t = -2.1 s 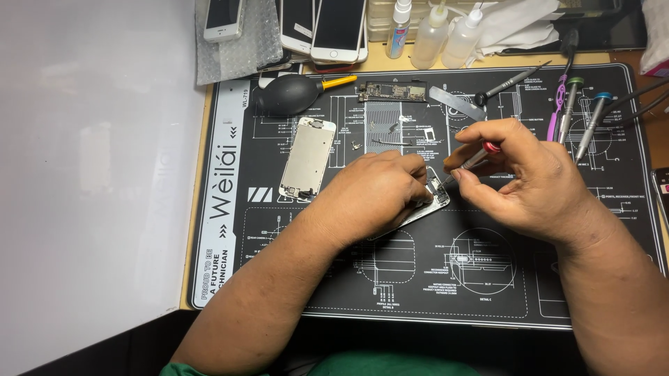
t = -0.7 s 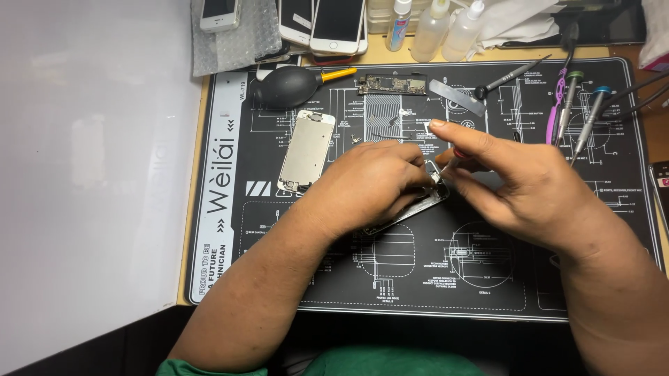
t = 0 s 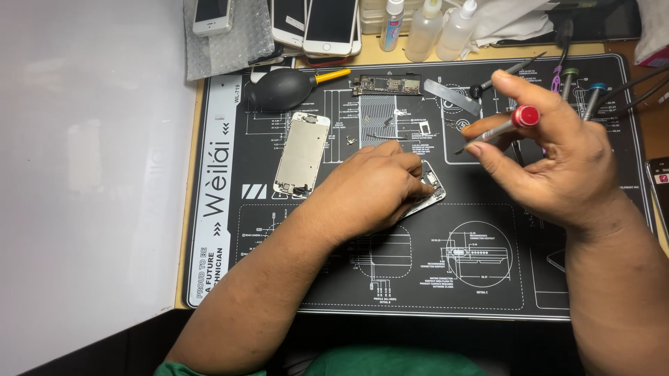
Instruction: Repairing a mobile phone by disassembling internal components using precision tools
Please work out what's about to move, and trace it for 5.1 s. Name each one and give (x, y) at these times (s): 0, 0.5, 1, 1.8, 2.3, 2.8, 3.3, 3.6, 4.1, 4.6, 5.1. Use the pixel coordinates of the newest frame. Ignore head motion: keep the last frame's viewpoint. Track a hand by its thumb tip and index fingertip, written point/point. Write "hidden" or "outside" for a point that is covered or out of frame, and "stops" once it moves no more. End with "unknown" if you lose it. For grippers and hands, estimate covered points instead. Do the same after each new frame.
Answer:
red-capped silver screwdriver: (495, 132) (491, 134) (497, 133) (487, 122) (464, 134) (486, 124) (491, 121) (497, 115) (498, 113) (507, 110) (515, 115)
open silver phone housing: (415, 195) (423, 193) (424, 196) (396, 199) stops
left hand: (424, 201)/(436, 194) (419, 194)/(417, 196) (422, 193)/(424, 190) (367, 119)/(369, 113) (375, 134)/(374, 132) (408, 162)/(405, 146) (421, 149)/(420, 144) (419, 148)/(416, 149) (431, 151)/(426, 149) (428, 145)/(426, 141) (430, 146)/(425, 143)
right hand: (475, 142)/(500, 77) (469, 147)/(492, 83) (472, 148)/(481, 123) (459, 135)/(459, 125) (442, 146)/(444, 140) (461, 136)/(459, 126) (470, 131)/(464, 123) (477, 126)/(468, 118) (482, 119)/(475, 114) (491, 116)/(485, 107) (496, 122)/(490, 111)

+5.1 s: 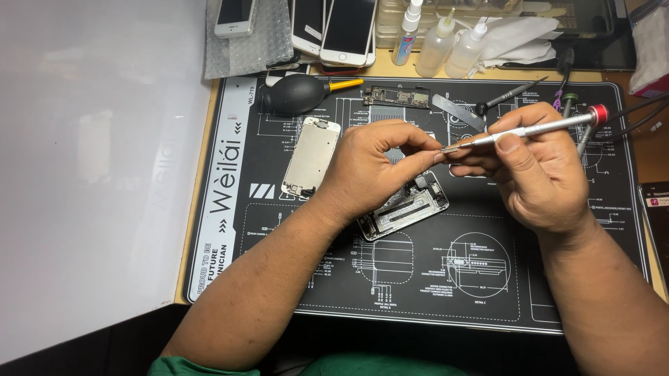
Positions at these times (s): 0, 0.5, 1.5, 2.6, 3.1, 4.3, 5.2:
red-capped silver screwdriver: (523, 133) (528, 133) (540, 138) (540, 140) (541, 139) (536, 141) (479, 148)
left hand: (442, 157)/(437, 154) (439, 153)/(447, 142) (449, 162)/(452, 156) (450, 157)/(446, 149) (451, 159)/(449, 150) (451, 161)/(447, 152) (423, 202)/(422, 188)
right hand: (504, 138)/(499, 128) (506, 141)/(503, 127) (522, 144)/(515, 137) (519, 145)/(514, 136) (520, 145)/(515, 136) (514, 144)/(512, 136) (459, 159)/(456, 159)

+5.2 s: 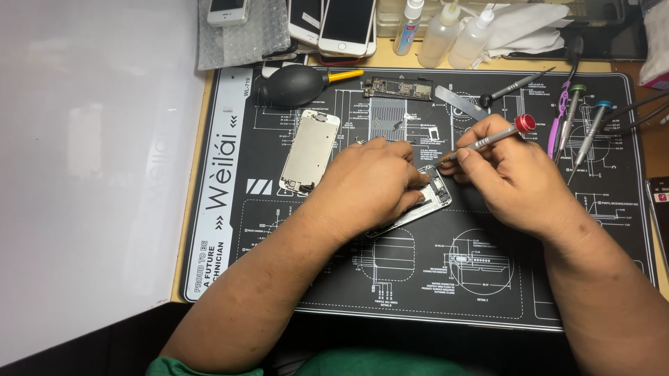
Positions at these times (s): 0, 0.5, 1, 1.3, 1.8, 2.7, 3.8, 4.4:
red-capped silver screwdriver: (485, 142) (481, 143) (474, 149) (451, 157) (456, 145) (449, 153) (450, 149) (455, 143)
left hand: (426, 198)/(425, 183) (425, 200)/(420, 185) (424, 204)/(422, 187) (424, 225)/(422, 187) (404, 224)/(427, 183) stops
right hand: (464, 153)/(461, 153) (461, 155)/(459, 153) (451, 162)/(455, 159) (437, 165)/(440, 157) (460, 147)/(467, 103) (453, 141)/(458, 104) (448, 143)/(448, 110) (443, 149)/(452, 105)

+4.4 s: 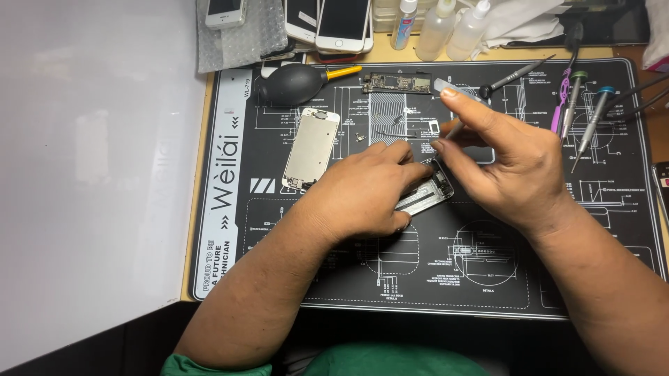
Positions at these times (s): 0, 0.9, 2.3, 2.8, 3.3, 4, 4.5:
red-capped silver screwdriver: (453, 133) (481, 131) (462, 158) (462, 160) (462, 163) (466, 167) (481, 151)
left hand: (405, 217)/(427, 177) (389, 242)/(379, 179) (383, 222)/(398, 173) (383, 222)/(398, 173) (365, 133)/(366, 105) (362, 133)/(367, 133) (300, 100)/(295, 108)
right hand: (441, 140)/(448, 95) (484, 138)/(470, 129) (439, 171)/(447, 150) (441, 171)/(448, 153) (448, 174)/(450, 167) (449, 179)/(451, 170) (452, 161)/(465, 154)

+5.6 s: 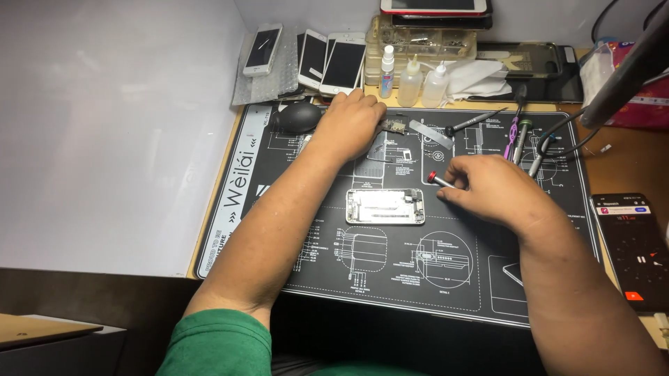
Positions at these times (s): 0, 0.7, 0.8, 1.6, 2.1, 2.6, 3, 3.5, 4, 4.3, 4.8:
phone logic board: (388, 124) (386, 142) (400, 165) (388, 203) (379, 209) (371, 213) stops
left hand: (369, 118)/(375, 119) (378, 151)/(380, 141) (388, 169)/(391, 160) (358, 231)/(351, 197) (353, 227)/(350, 207) (354, 229)/(350, 207) (354, 228)/(349, 206) (353, 226)/(347, 208) (354, 226)/(349, 206) (354, 226)/(347, 205) (353, 226)/(350, 209)
right hand: (442, 195)/(452, 185) (430, 167)/(434, 136) (413, 179)/(415, 146) (408, 209)/(399, 198) (411, 204)/(421, 210) (391, 210)/(395, 216) stops

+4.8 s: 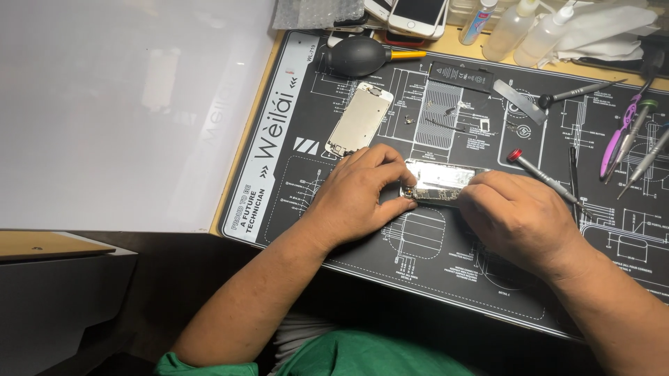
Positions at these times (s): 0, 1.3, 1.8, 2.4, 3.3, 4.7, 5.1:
left hand: (412, 207)/(410, 187) (412, 207)/(409, 187) (413, 206)/(410, 185) (414, 204)/(411, 187) (412, 186)/(408, 183) (412, 208)/(411, 181) (418, 209)/(419, 163)

